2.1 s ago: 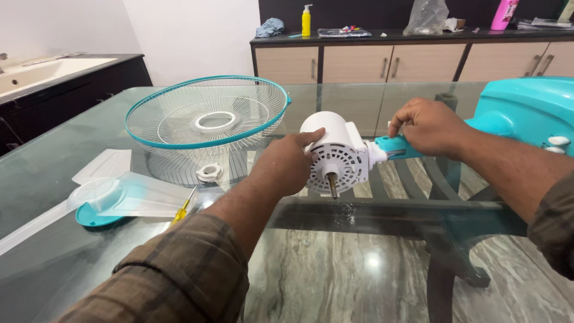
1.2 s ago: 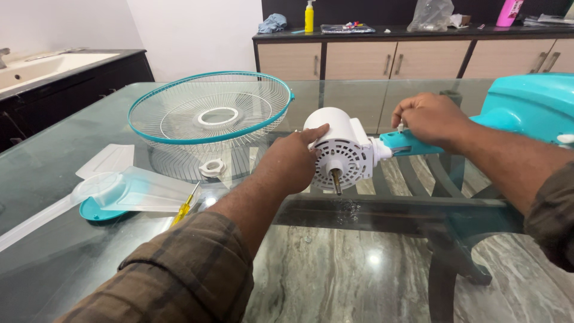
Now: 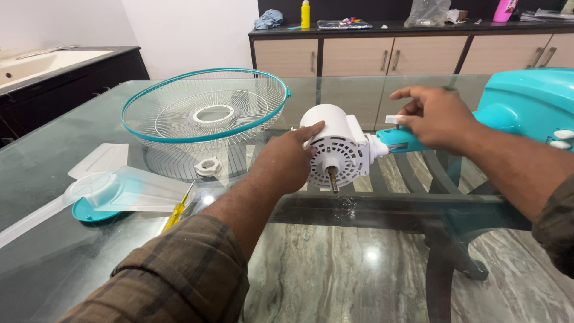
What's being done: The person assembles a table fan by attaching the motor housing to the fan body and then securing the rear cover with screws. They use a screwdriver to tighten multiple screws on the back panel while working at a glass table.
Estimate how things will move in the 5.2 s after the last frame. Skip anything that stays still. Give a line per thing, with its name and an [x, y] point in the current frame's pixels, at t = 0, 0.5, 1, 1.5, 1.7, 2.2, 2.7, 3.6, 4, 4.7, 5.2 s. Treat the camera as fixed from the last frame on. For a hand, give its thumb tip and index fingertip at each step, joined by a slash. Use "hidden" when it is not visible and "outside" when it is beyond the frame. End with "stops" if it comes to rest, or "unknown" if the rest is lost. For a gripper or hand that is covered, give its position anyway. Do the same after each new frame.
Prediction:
white wing screw: [396, 120] [393, 122] [394, 121] [395, 122] [396, 121] [395, 120] [394, 120] [400, 103] [398, 122] [330, 215] [233, 185]
left hand: [312, 151]/[322, 125] [310, 152]/[321, 126] [311, 152]/[320, 126] [311, 151]/[320, 127] [313, 149]/[322, 125] [311, 151]/[320, 126] [310, 152]/[320, 127] [312, 152]/[322, 125] [308, 152]/[318, 123] [336, 229]/[329, 209] [237, 190]/[231, 173]
right hand: [400, 121]/[394, 103] [386, 128]/[389, 119] [395, 123]/[389, 106] [386, 135]/[391, 122] [394, 128]/[391, 123] [387, 128]/[388, 117] [414, 115]/[405, 118] [401, 103]/[396, 97] [404, 122]/[405, 117] [339, 210]/[340, 206] [339, 213]/[345, 203]

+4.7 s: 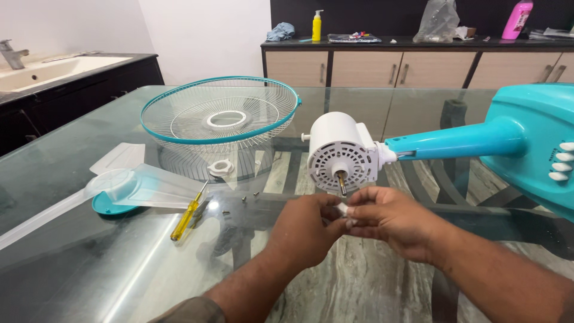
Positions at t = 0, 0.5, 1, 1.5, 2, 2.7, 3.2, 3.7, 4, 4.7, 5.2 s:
teal table fan body with white motor: [480, 139] [480, 139] [480, 139] [480, 139] [480, 139] [480, 139] [492, 138] [469, 132] [467, 131] [463, 131] [456, 139]
white wing screw: [343, 210] [252, 179] [238, 182] stops
left hand: [348, 225]/[341, 207] [254, 186]/[249, 170] [232, 182]/[233, 181] [236, 184]/[235, 186] [227, 179]/[234, 176] [358, 200]/[336, 140] [355, 196]/[338, 132] [331, 169]/[325, 111] [323, 163]/[308, 142] [307, 144]/[297, 145] [364, 198]/[345, 175]
right hand: [351, 208]/[351, 206] [350, 212]/[356, 203] [351, 217]/[353, 204] [351, 217]/[353, 205] [352, 219]/[353, 207] [435, 204]/[445, 195] outside [540, 152]/[557, 142] outside/[562, 103] [522, 140]/[543, 111] [538, 149]/[508, 152]

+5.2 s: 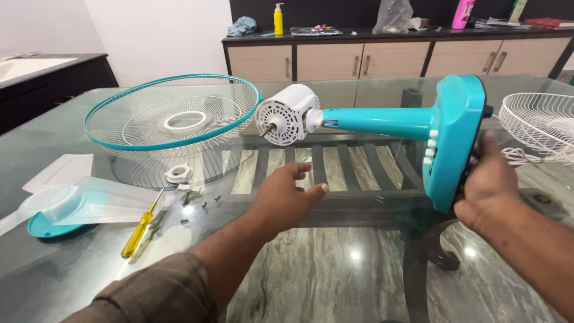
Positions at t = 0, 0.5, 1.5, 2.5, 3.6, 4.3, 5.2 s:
teal table fan body with white motor: [405, 123] [388, 127] [378, 137] [333, 128] [327, 126] stops
yellow screwdriver: [143, 224] [143, 224] [143, 224] [143, 224] [143, 224] [117, 219] [354, 200]
left hand: [324, 189]/[306, 168] [365, 201]/[343, 161] [396, 215]/[380, 145] [274, 151]/[266, 155] [196, 189]/[184, 179] [128, 225]/[120, 222] [365, 238]/[352, 198]
right hand: [479, 127]/[453, 132] [442, 146]/[415, 159] [445, 146]/[435, 150] [379, 159]/[386, 159] [359, 183]/[375, 187] [351, 191]/[364, 191] [354, 186]/[346, 185]

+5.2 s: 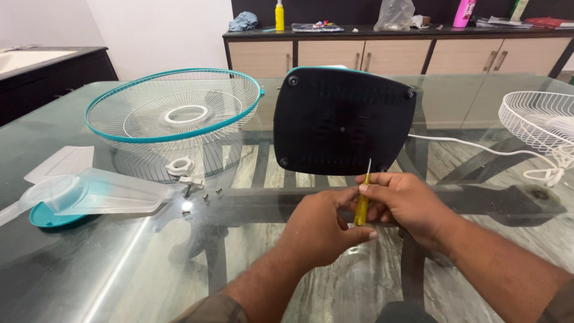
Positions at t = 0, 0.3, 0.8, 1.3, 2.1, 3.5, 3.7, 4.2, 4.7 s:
yellow screwdriver: [363, 199] [367, 199] [374, 223] [382, 213] [375, 197] [378, 207] stops
left hand: [375, 237]/[362, 196] [359, 204]/[351, 185] [317, 173]/[320, 177] [317, 140]/[320, 145] [367, 231]/[343, 179] [381, 228]/[377, 208] [380, 228]/[385, 205] stops
right hand: [363, 185]/[353, 184] [362, 183]/[349, 188] [364, 207]/[353, 216] [372, 195]/[359, 200] [373, 177]/[358, 181] [378, 193]/[365, 203] [385, 193]/[371, 201] stops

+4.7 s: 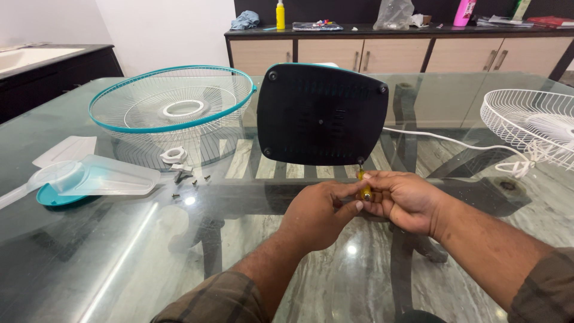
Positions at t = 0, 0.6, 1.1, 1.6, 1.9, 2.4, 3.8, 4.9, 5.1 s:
yellow screwdriver: [364, 185] [363, 185] [364, 183] [366, 182] [367, 183] [366, 181] [376, 178] stops
left hand: [362, 206]/[369, 183] [361, 207]/[367, 184] [361, 204]/[368, 181] [362, 207]/[369, 183] [362, 208]/[369, 185] [364, 205]/[370, 181] [376, 230]/[384, 197] stops
right hand: [370, 175]/[359, 180] [369, 174]/[358, 180] [369, 171]/[359, 177] [371, 172]/[360, 178] [371, 171]/[360, 180] [372, 168]/[359, 177] [383, 169]/[374, 179] stops

